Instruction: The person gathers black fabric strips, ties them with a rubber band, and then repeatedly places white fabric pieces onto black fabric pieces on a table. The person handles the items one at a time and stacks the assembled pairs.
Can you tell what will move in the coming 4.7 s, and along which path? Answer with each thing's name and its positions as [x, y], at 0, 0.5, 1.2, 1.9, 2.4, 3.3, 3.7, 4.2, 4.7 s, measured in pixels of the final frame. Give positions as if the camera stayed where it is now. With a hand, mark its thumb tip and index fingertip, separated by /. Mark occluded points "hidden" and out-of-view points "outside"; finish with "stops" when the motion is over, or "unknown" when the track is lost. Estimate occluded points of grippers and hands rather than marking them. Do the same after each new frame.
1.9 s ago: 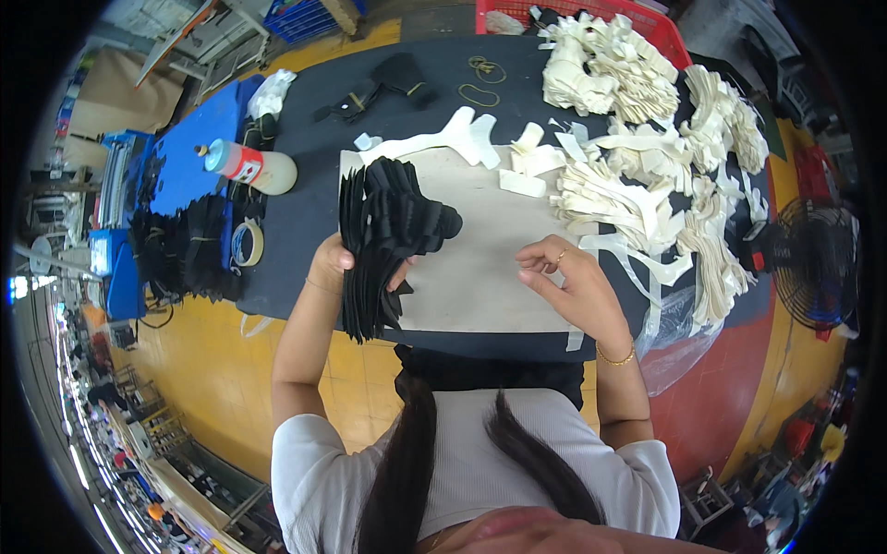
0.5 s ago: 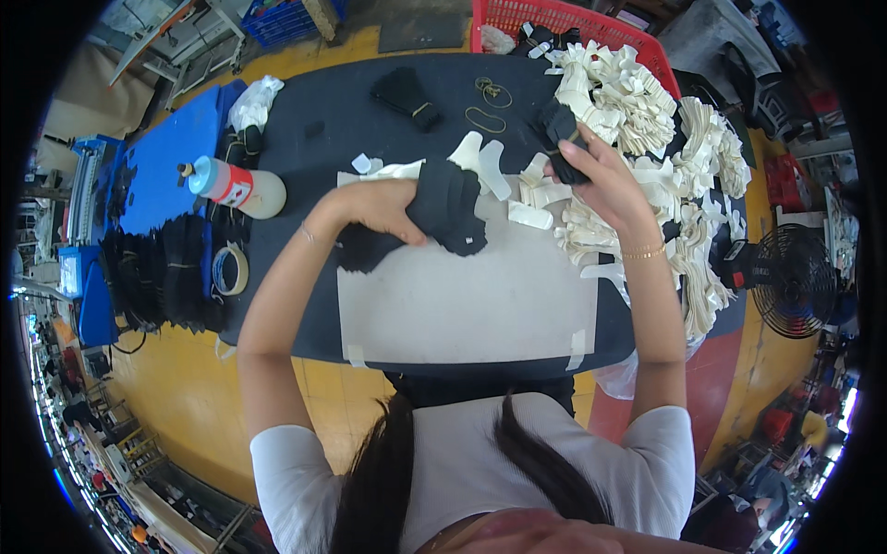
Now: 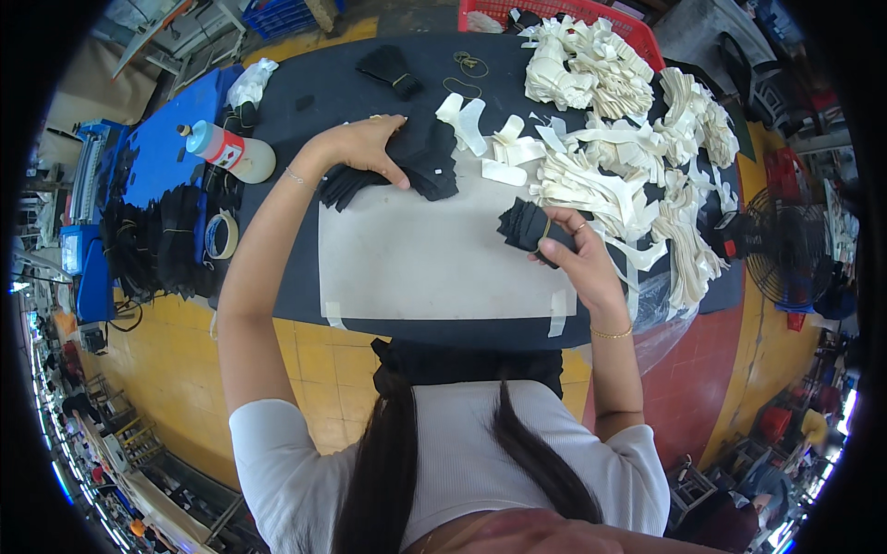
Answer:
bundle of small black fabric pieces: [534, 230] [533, 255] [496, 258] [488, 262] [473, 294] [475, 263] [482, 265] [480, 266] [474, 251]
rubber band: [542, 234] [542, 258] [493, 263] [501, 269] hidden hidden hidden hidden hidden
small stack of white fabric strips: hidden hidden hidden hidden hidden hidden hidden [507, 149] [540, 152]
left hand: [401, 190]/[392, 124] [410, 183]/[405, 108] [489, 267]/[489, 252] [464, 267]/[465, 255] [450, 302]/[459, 283] [474, 284]/[466, 242] [479, 285]/[475, 242] [475, 286]/[476, 253] [469, 270]/[467, 228]
right hand: [537, 241]/[538, 213] [526, 268]/[533, 233] [504, 266]/[514, 242] [490, 279]/[493, 273] [589, 252]/[589, 255] [484, 271]/[482, 232] [531, 160]/[523, 148] [508, 135]/[514, 131] [569, 135]/[559, 145]

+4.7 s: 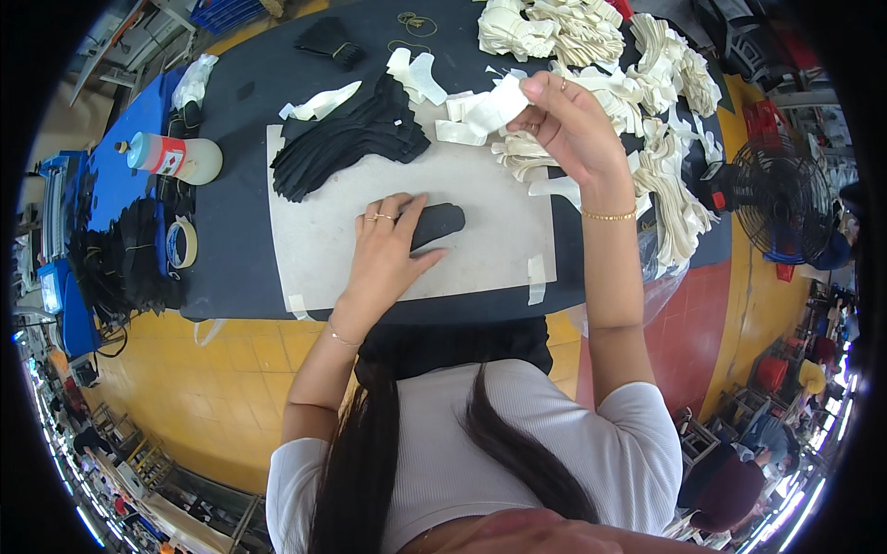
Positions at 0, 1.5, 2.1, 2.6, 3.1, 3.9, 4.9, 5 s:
small stack of white fabric strips: [496, 105] [445, 205] [461, 230] [474, 235] [474, 247] [512, 217] [490, 225] [480, 230]
white fabric strip: hidden hidden hidden hidden hidden [413, 235] [379, 191] [365, 193]
left hand: [434, 243]/[427, 198] [446, 246]/[443, 206] [439, 253]/[450, 222] [457, 257]/[468, 230] [461, 268]/[470, 236] [397, 250]/[401, 234] [380, 190]/[372, 169] [402, 213]/[391, 186]
right hand: [528, 83]/[518, 95] [462, 230]/[464, 215] [622, 225]/[620, 215] [640, 303]/[647, 297] [478, 288]/[486, 258] [535, 222]/[544, 220] [495, 229]/[505, 219] [487, 234]/[497, 221]

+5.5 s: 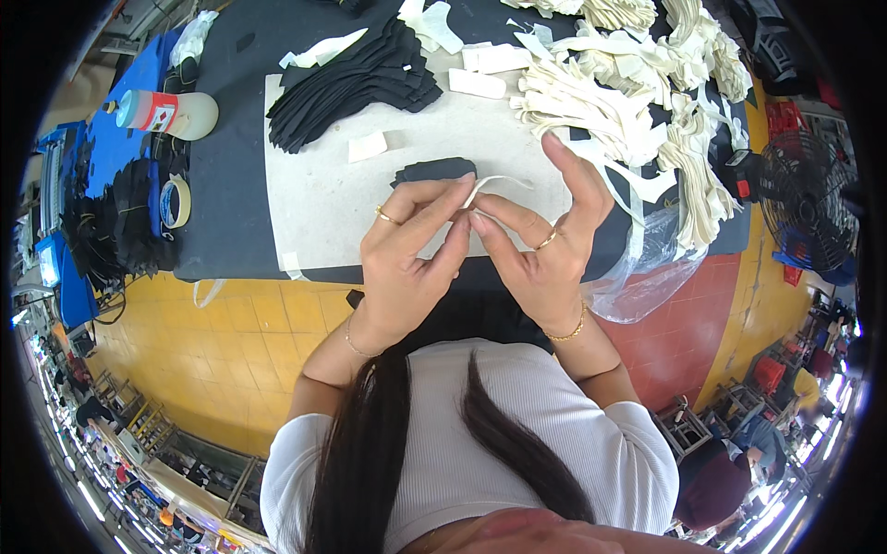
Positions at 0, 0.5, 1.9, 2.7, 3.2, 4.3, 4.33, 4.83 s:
small stack of white fabric strips: [492, 181] [494, 166] [502, 186] [564, 196] [612, 168] [482, 180] [482, 181] [467, 190]
white backing paper: hidden hidden hidden [431, 127] [540, 151] hidden hidden hidden
left hand: [462, 221]/[469, 177] [468, 235]/[473, 175] [466, 207]/[469, 199] [405, 135]/[397, 134] [463, 179]/[455, 171] [472, 198]/[473, 173] [471, 199]/[472, 176] [447, 182]/[444, 180]
right hand: [478, 218]/[485, 200] [481, 211]/[486, 201] [486, 216]/[503, 216] [561, 217]/[564, 225] [629, 176]/[621, 181] [493, 207]/[503, 192] [496, 203]/[511, 184] [552, 184]/[569, 184]

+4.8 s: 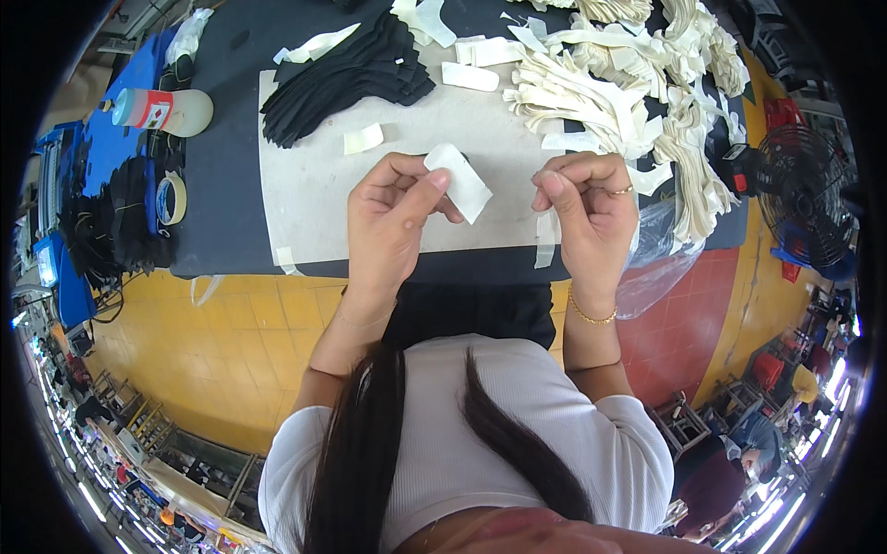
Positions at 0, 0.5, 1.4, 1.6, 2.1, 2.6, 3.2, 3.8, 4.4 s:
small stack of white fabric strips: [459, 181] [396, 173] [476, 189] [474, 180] [475, 166] [479, 189] [491, 199] [518, 177] [457, 161]
left hand: [438, 174]/[436, 172] [402, 197]/[390, 190] [460, 235]/[462, 193] [463, 236]/[463, 185] [469, 233]/[469, 171] [462, 232]/[451, 160] [455, 212]/[437, 185] [399, 184]/[392, 156] [402, 206]/[384, 175]
right hand: [544, 175]/[562, 175] [656, 268]/[661, 260] [476, 214]/[477, 203] [475, 206]/[473, 194] [477, 194]/[479, 183] [480, 196]/[495, 146] [491, 190]/[496, 181] [516, 170]/[521, 161] [459, 158]/[467, 148]

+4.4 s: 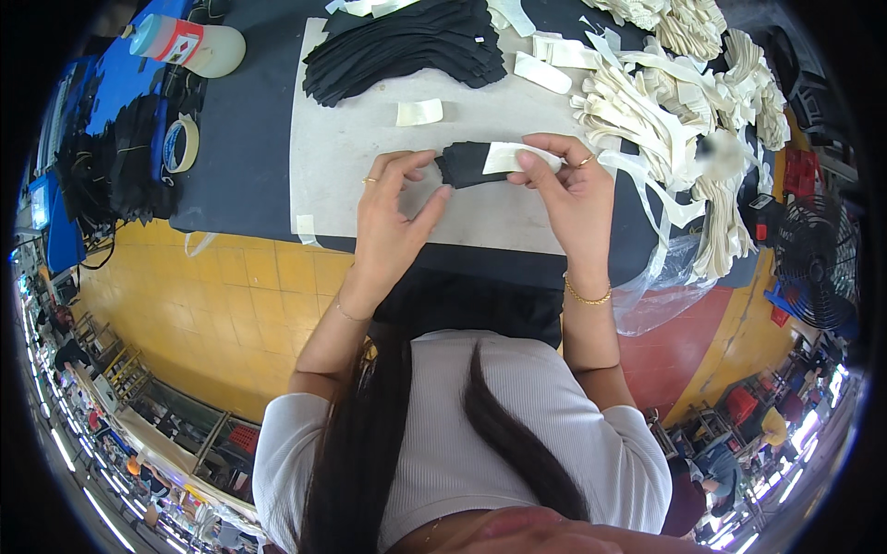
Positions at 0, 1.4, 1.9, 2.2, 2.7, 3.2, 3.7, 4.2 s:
small stack of white fabric strips: [518, 158] [535, 110] [541, 123] [544, 132] stops
white fabric strip: [419, 112] [435, 118] [498, 156] [512, 180] [532, 180] [524, 159] [533, 175] [449, 99]
left hand: [446, 192]/[434, 156] [416, 125]/[411, 107] [467, 165]/[463, 153] [468, 169]/[481, 161] [485, 200]/[489, 175] [502, 203]/[519, 169] [493, 194]/[494, 176] [433, 101]/[430, 95]
right hand: [518, 154]/[525, 146] [564, 114]/[564, 107] [511, 162]/[517, 127] [524, 165]/[510, 155] [534, 178]/[545, 158] [521, 194]/[530, 182] [519, 204]/[528, 192] [680, 222]/[663, 220]

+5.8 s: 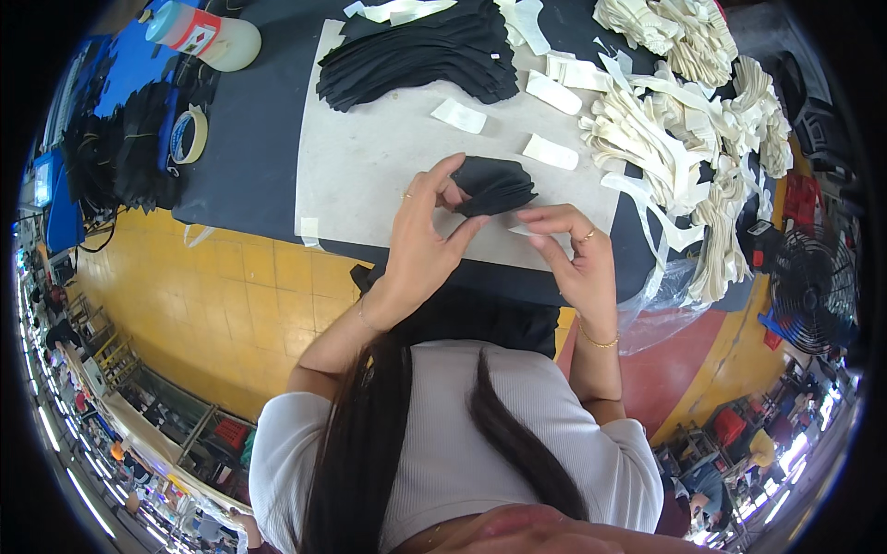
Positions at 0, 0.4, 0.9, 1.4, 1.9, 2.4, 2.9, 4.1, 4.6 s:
bundle of small black fabric pieces: [492, 186] [503, 241] [494, 233] stops
white fabric strip: [459, 115] [459, 115] [459, 115] [459, 115] [459, 115] [459, 115] [459, 115] [479, 183] [481, 184]
white fabric strip: [524, 230] [589, 212] [492, 178] [488, 180] [492, 182] [491, 179] [490, 181] [409, 142] [409, 142]
small black fabric piece: hidden [481, 179] [481, 179] [481, 179] [481, 179] [489, 179] [489, 178] [409, 143] [409, 143]
left hand: [481, 223]/[459, 155] [493, 259]/[491, 228] [456, 238]/[447, 218] [461, 241]/[457, 218] [463, 237]/[464, 211] [476, 218]/[484, 183] [481, 193]/[482, 159] [440, 220]/[449, 197] [450, 226]/[464, 194]
right hand: [533, 234]/[533, 224] [578, 203]/[582, 189] [483, 171]/[491, 162] [480, 171]/[490, 168] [515, 179]/[527, 154] [525, 178]/[533, 153] [490, 144]/[510, 131] [483, 179]/[497, 176] [484, 180]/[497, 175]

